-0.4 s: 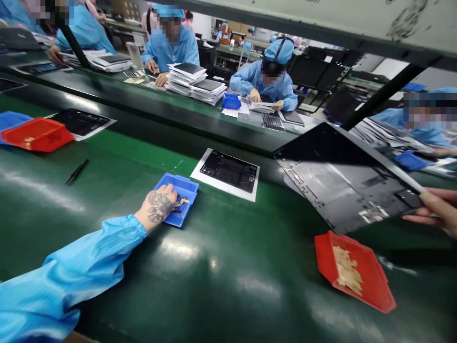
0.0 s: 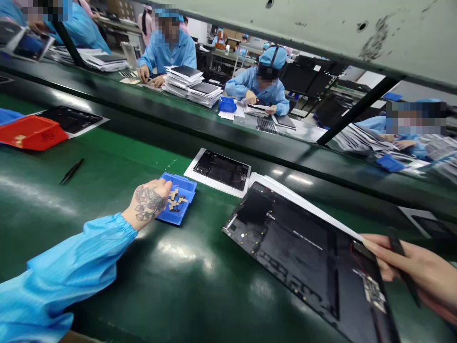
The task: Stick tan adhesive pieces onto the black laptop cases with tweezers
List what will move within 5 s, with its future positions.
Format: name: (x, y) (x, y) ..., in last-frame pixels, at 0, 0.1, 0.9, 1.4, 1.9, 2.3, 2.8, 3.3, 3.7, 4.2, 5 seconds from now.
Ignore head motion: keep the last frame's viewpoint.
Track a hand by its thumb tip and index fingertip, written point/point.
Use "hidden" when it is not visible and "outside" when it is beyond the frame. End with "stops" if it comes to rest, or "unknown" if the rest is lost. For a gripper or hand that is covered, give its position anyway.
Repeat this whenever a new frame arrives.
black tweezers: (404, 269) (421, 275) (310, 265) (318, 289) (342, 293) (349, 295) (377, 292) (382, 299) (381, 298) (385, 300) (390, 297)
black laptop case with white sheet: (311, 262) (312, 263) (248, 271) (241, 276) (234, 274) (228, 280) (242, 288) stops
small tan adhesive piece: hidden hidden (183, 200) (276, 252) (315, 269) (320, 273) (354, 270) (365, 279) (366, 282) (368, 283) (369, 275)
left hand: (164, 192)/(166, 195) (164, 190)/(166, 194) (182, 185)/(185, 184) (261, 247)/(275, 242) (224, 235)/(219, 214) (199, 257)/(192, 235) (360, 271)/(352, 265) (376, 283)/(362, 276) (377, 288)/(359, 281) (378, 287)/(362, 282) (342, 253)/(338, 256)
right hand: (367, 245)/(356, 241) (379, 243)/(366, 240) (294, 260)/(291, 261) (299, 275)/(284, 276) (324, 273)/(313, 281) (332, 278)/(324, 286) (363, 277)/(352, 282) (370, 282)/(357, 285) (368, 281)/(358, 286) (370, 282)/(360, 289) (378, 281)/(370, 289)

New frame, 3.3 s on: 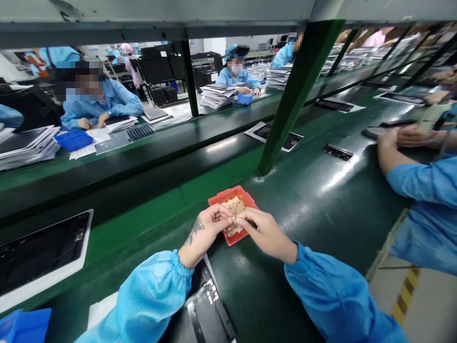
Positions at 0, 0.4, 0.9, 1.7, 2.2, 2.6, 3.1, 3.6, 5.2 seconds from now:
black tweezers: (251, 223) (251, 223) (252, 222) (257, 212) (256, 216) (257, 219) (255, 221) (247, 207) hidden
small tan adhesive piece: (235, 219) (236, 220) (238, 220) (241, 208) (239, 214) (237, 214) (237, 217) (197, 229) hidden
left hand: (238, 218)/(233, 218) (239, 222)/(234, 224) (238, 222)/(235, 223) (222, 207)/(222, 212) (237, 213)/(238, 216) (236, 214)/(239, 216) (236, 216)/(238, 221) (193, 229)/(191, 208) outside/(112, 306)
right hand: (238, 219)/(237, 227) (238, 218)/(238, 227) (238, 218)/(239, 228) (246, 208)/(248, 218) (245, 212)/(244, 218) (242, 216)/(237, 216) (243, 217)/(239, 222) (239, 204)/(238, 206) unknown

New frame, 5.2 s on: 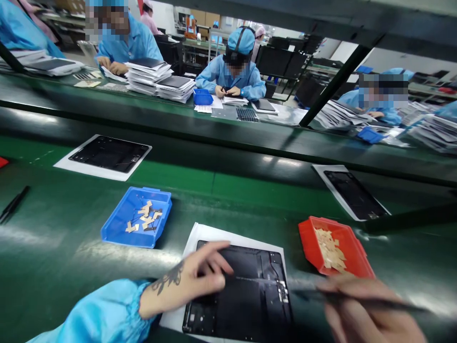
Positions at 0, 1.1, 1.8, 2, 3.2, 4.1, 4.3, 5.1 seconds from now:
black tweezers: hidden (236, 232) (235, 236) (235, 236) (235, 238) (240, 236) (240, 236) (237, 247)
left hand: (220, 272)/(233, 247) (205, 249)/(214, 246) (207, 261)/(215, 253) (206, 260)/(215, 252) (208, 256)/(212, 244) (213, 261)/(212, 244) (212, 261)/(213, 244) (212, 268)/(218, 248)

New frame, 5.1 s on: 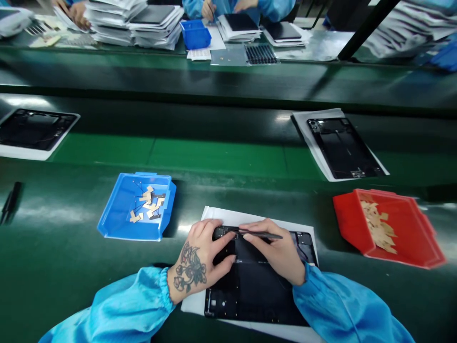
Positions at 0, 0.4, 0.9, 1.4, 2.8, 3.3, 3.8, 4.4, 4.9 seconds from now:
black tweezers: (258, 234) (259, 228) (284, 225) (332, 247) hidden (375, 109) (442, 182) (366, 265) outside
black laptop case with white sheet: (258, 274) (258, 274) (258, 274) (264, 278) (191, 136) stops
black laptop case with white sheet: (344, 148) (344, 148) (344, 148) (344, 148) hidden (316, 119) (376, 209) (276, 274) (276, 274)
small tan adhesive piece: hidden hidden hidden hidden hidden hidden hidden (333, 261) (444, 256)
left hand: (231, 256)/(235, 233) (226, 248)/(233, 233) (234, 231)/(236, 222) (233, 226)/(244, 214) (181, 88)/(190, 88) (152, 195)/(155, 196) (143, 186)/(145, 190) (334, 249)/(328, 254) outside/(435, 227)
right hand: (246, 234)/(247, 232) (251, 227)/(250, 225) (286, 216)/(279, 227) (320, 228)/(306, 241) unknown

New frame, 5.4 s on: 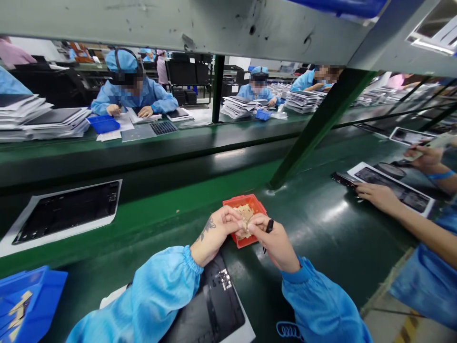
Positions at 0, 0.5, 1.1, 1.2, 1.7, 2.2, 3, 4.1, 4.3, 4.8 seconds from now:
black tweezers: (268, 233) (265, 231) (273, 229) (272, 228) (270, 226) (269, 227) (252, 226) (144, 301) (206, 272) (162, 245)
small tan adhesive piece: (245, 225) (245, 222) (253, 215) (252, 215) (250, 216) (250, 224) (172, 257) (123, 316) (164, 291) (149, 264)
left hand: (247, 222)/(240, 219) (250, 223)/(245, 226) (247, 210)/(246, 214) (249, 210)/(251, 215) (251, 216)/(252, 218) (248, 223)/(250, 225) (168, 257)/(175, 247) (90, 328)/(145, 286) (81, 293)/(130, 260) (139, 287)/(148, 275)
right hand: (247, 224)/(249, 227) (247, 222)/(248, 226) (259, 212)/(259, 217) (257, 213)/(257, 217) (252, 219)/(249, 221) (253, 222)/(252, 231) (271, 199)/(245, 217) outside (191, 262)/(194, 255) (155, 242)/(164, 242)

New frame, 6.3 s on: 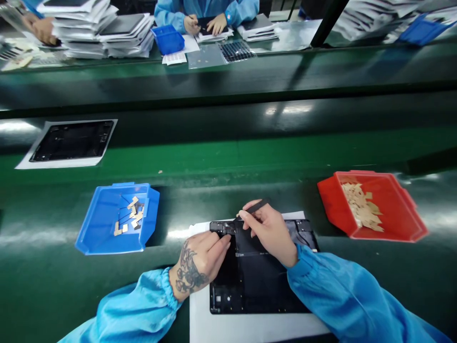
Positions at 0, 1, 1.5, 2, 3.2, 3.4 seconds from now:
black tweezers: (250, 211) (250, 210) (254, 214) (261, 212) stops
left hand: (225, 244)/(231, 236) (225, 240)/(226, 226) (226, 239)/(226, 225) (226, 240)/(226, 224) (231, 246)/(229, 225) (231, 246)/(231, 225)

